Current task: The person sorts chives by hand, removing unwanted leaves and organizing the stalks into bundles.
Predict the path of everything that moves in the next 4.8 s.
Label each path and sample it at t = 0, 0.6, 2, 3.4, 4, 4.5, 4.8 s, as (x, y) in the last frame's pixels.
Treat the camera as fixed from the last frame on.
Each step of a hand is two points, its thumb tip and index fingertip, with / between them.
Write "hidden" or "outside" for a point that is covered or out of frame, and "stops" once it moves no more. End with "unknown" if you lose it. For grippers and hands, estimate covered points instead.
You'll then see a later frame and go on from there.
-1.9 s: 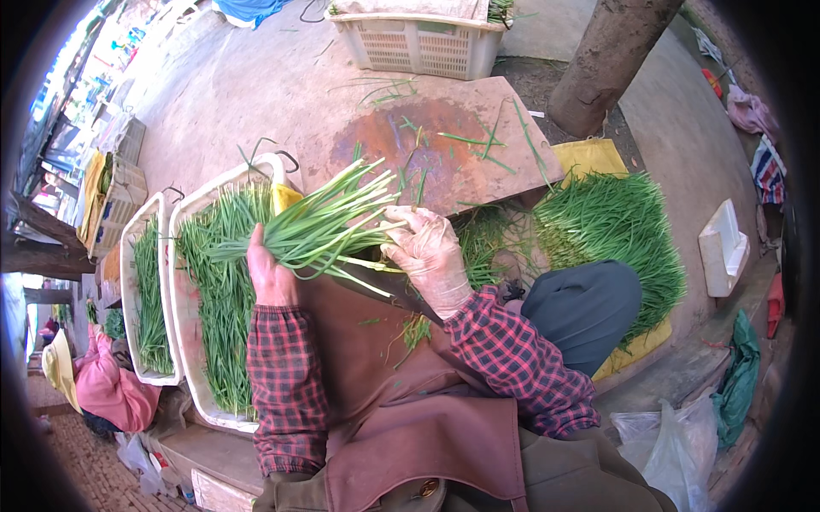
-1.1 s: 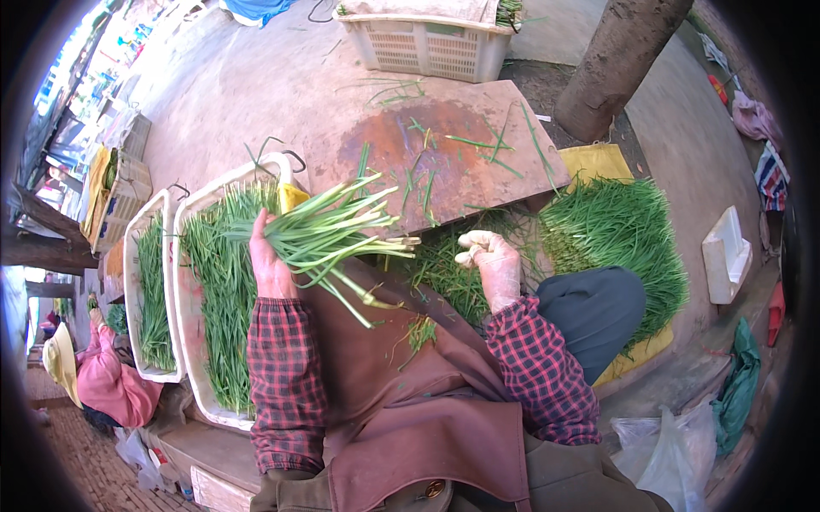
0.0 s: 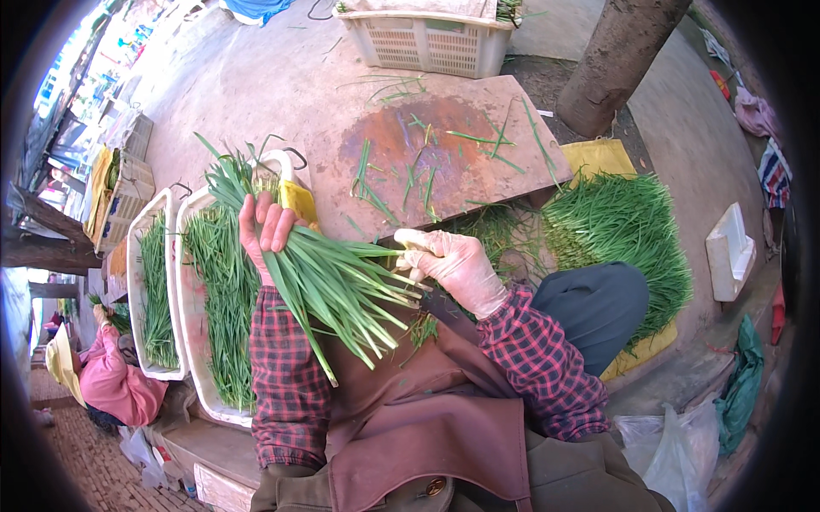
bunch of green chives: (311, 262) (313, 264) (309, 219) (306, 211) (307, 208) (315, 205) (365, 157)
left hand: (248, 197)/(258, 221) (256, 196)/(262, 221) (253, 174)/(258, 190) (254, 177)/(263, 179) (256, 193)/(265, 190) (283, 167)/(293, 173) (395, 147)/(396, 155)
right hand: (410, 259)/(400, 244) (427, 249)/(416, 246) (502, 231)/(498, 220) (439, 256)/(443, 248) (439, 253)/(427, 254) (397, 258)/(422, 173) (388, 238)/(390, 193)

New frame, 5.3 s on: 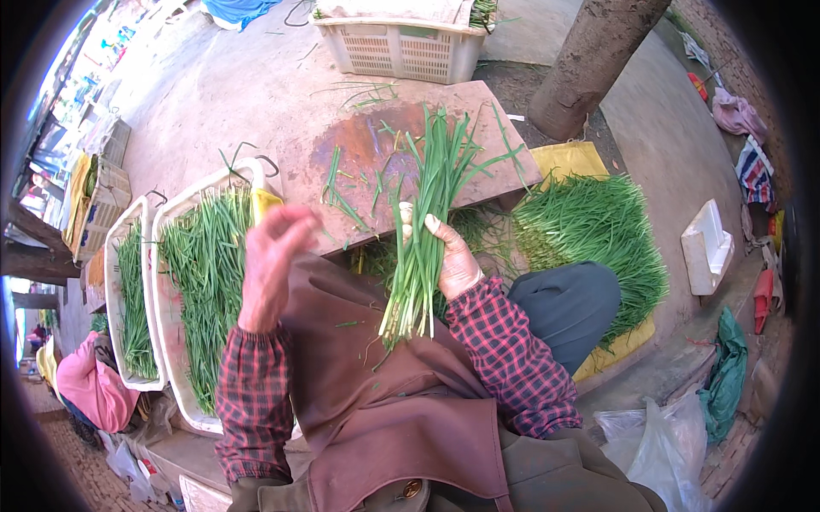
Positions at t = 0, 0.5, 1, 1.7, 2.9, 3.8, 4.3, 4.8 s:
bunch of green chives: (425, 224) (387, 239) (373, 243) (363, 242) (367, 239) (376, 221) (372, 238) (375, 230)
left hand: (318, 225)/(315, 207) (388, 315)/(401, 297) (393, 309)/(399, 298) (381, 286)/(389, 285) (386, 289)/(389, 285) (408, 291)/(392, 277) (393, 290)/(390, 281) (389, 287)/(394, 282)
right hand: (430, 217)/(406, 210) (397, 246)/(370, 238) (422, 260)/(412, 261) (410, 286)/(408, 279) (408, 261)/(403, 257) (367, 267)/(371, 239) (403, 253)/(400, 251) (389, 260)/(379, 251)

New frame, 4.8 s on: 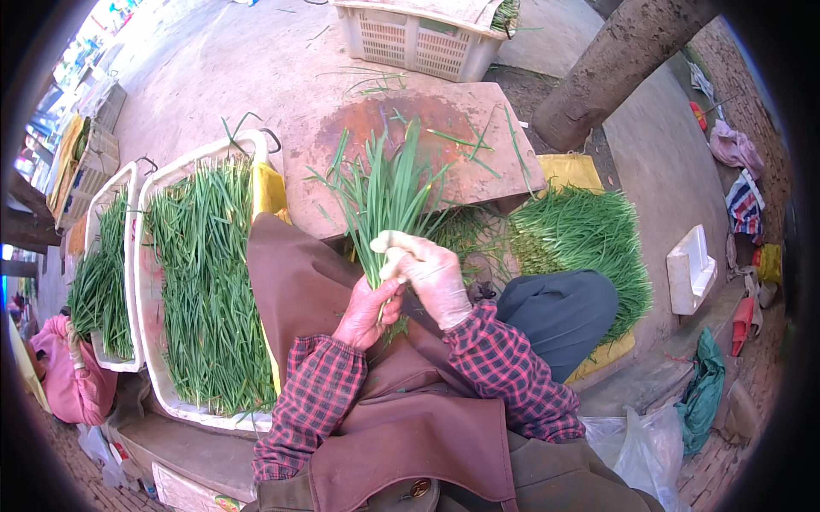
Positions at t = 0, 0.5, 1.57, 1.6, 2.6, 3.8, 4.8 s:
bunch of green chives: (383, 218) (383, 219) (369, 221) (370, 221) (457, 212) (506, 212) (404, 227)
left hand: (394, 278)/(397, 273) (391, 271)/(401, 272) (383, 266)/(383, 265) (384, 265)/(384, 265) (393, 313)/(393, 287) (367, 253)/(364, 241) (405, 300)/(403, 269)
right hand: (399, 249)/(389, 239) (408, 225)/(407, 230) (502, 237)/(492, 224) (497, 240)/(489, 227) (450, 219)/(423, 212) (500, 216)/(480, 201) (384, 266)/(374, 260)

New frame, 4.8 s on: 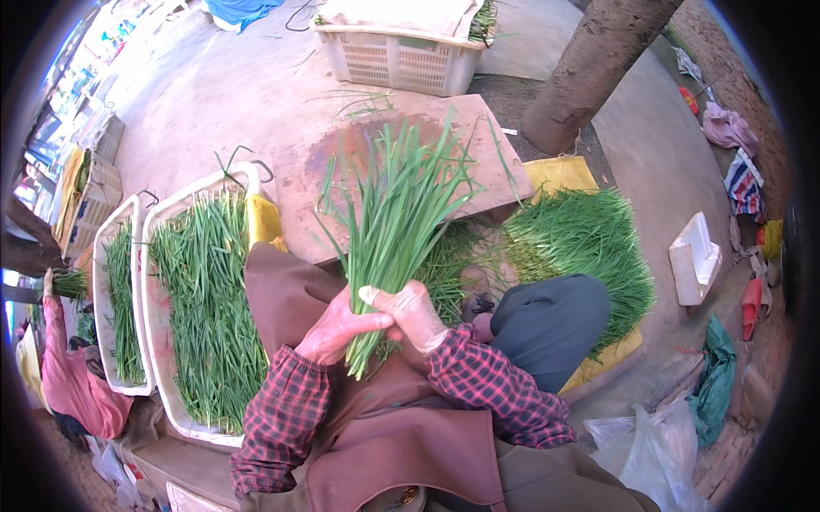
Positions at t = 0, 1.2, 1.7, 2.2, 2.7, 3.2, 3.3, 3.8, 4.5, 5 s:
bunch of green chives: (387, 250) (334, 334) (337, 337) (313, 293) (308, 283) (315, 304) (317, 305) (331, 313) (323, 335) (341, 369)
left hand: (391, 319)/(390, 290) (333, 407)/(334, 397) (333, 412)/(335, 397) (299, 377)/(292, 342) (244, 336)/(259, 296) (262, 354)/(282, 320) (264, 354)/(287, 322) (279, 354)/(310, 327) (257, 370)/(265, 351) (273, 374)/(284, 369)
right hand: (370, 288)/(361, 283) (439, 275)/(435, 275) (389, 325)/(391, 324) (445, 271)/(435, 270) (464, 266)/(457, 259) (378, 311)/(378, 302) (377, 307)/(372, 289) (333, 331)/(324, 315) (458, 262)/(456, 261) (406, 276)/(402, 241)

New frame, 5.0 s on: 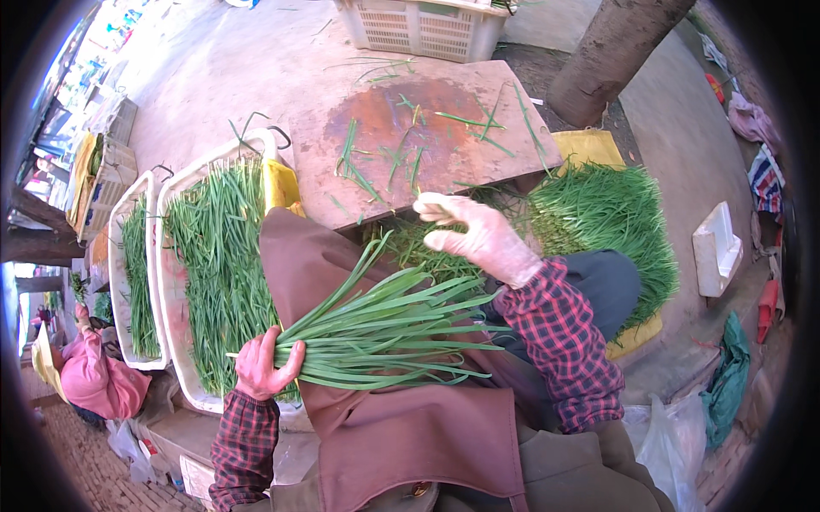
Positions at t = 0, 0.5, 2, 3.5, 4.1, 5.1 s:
bunch of green chives: (359, 339) (364, 341) (337, 312) (354, 318) (355, 316) (341, 282)
left hand: (288, 344)/(299, 339) (289, 347)/(303, 342) (325, 389)/(321, 371) (346, 402)/(346, 384) (342, 398)/(346, 379) (331, 369)/(339, 350)
right hand: (431, 241)/(426, 205) (413, 220)/(403, 224) (470, 217)/(466, 210) (468, 214)/(456, 212) (445, 270)/(439, 278) (442, 254)/(434, 274)

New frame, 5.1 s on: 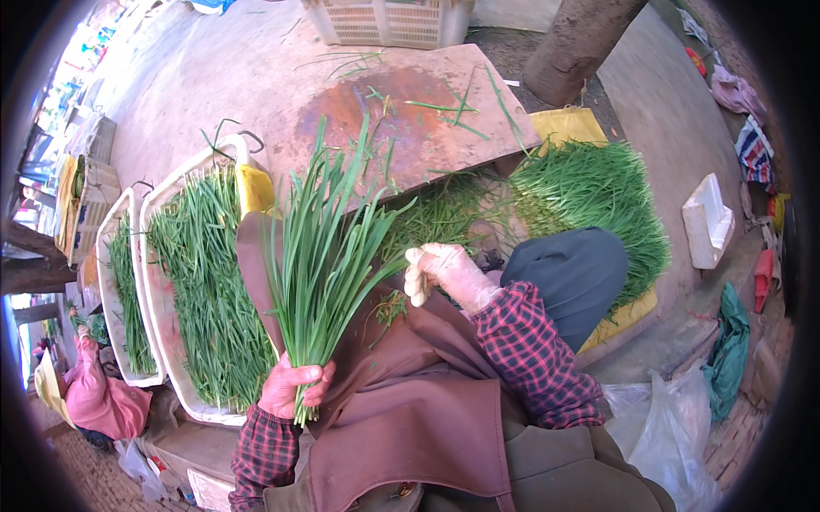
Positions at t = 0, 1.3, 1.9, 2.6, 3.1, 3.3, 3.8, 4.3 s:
bunch of green chives: (319, 282) (318, 244) (417, 167) (650, 151) (593, 203) (594, 202) hidden hidden
left hand: (316, 371)/(323, 350) (333, 324)/(325, 299) (394, 251)/(379, 194) (379, 204)/(362, 168) (357, 269)/(348, 248) (370, 265)/(360, 246) (363, 268)/(358, 256) (359, 270)/(356, 262)
right hand: (419, 245)/(412, 265) (387, 302)/(388, 280) (373, 205)/(366, 199) (647, 142)/(643, 139) (579, 196)/(581, 208) (580, 194)/(582, 208) (583, 213)/(591, 217) (564, 202)/(580, 194)

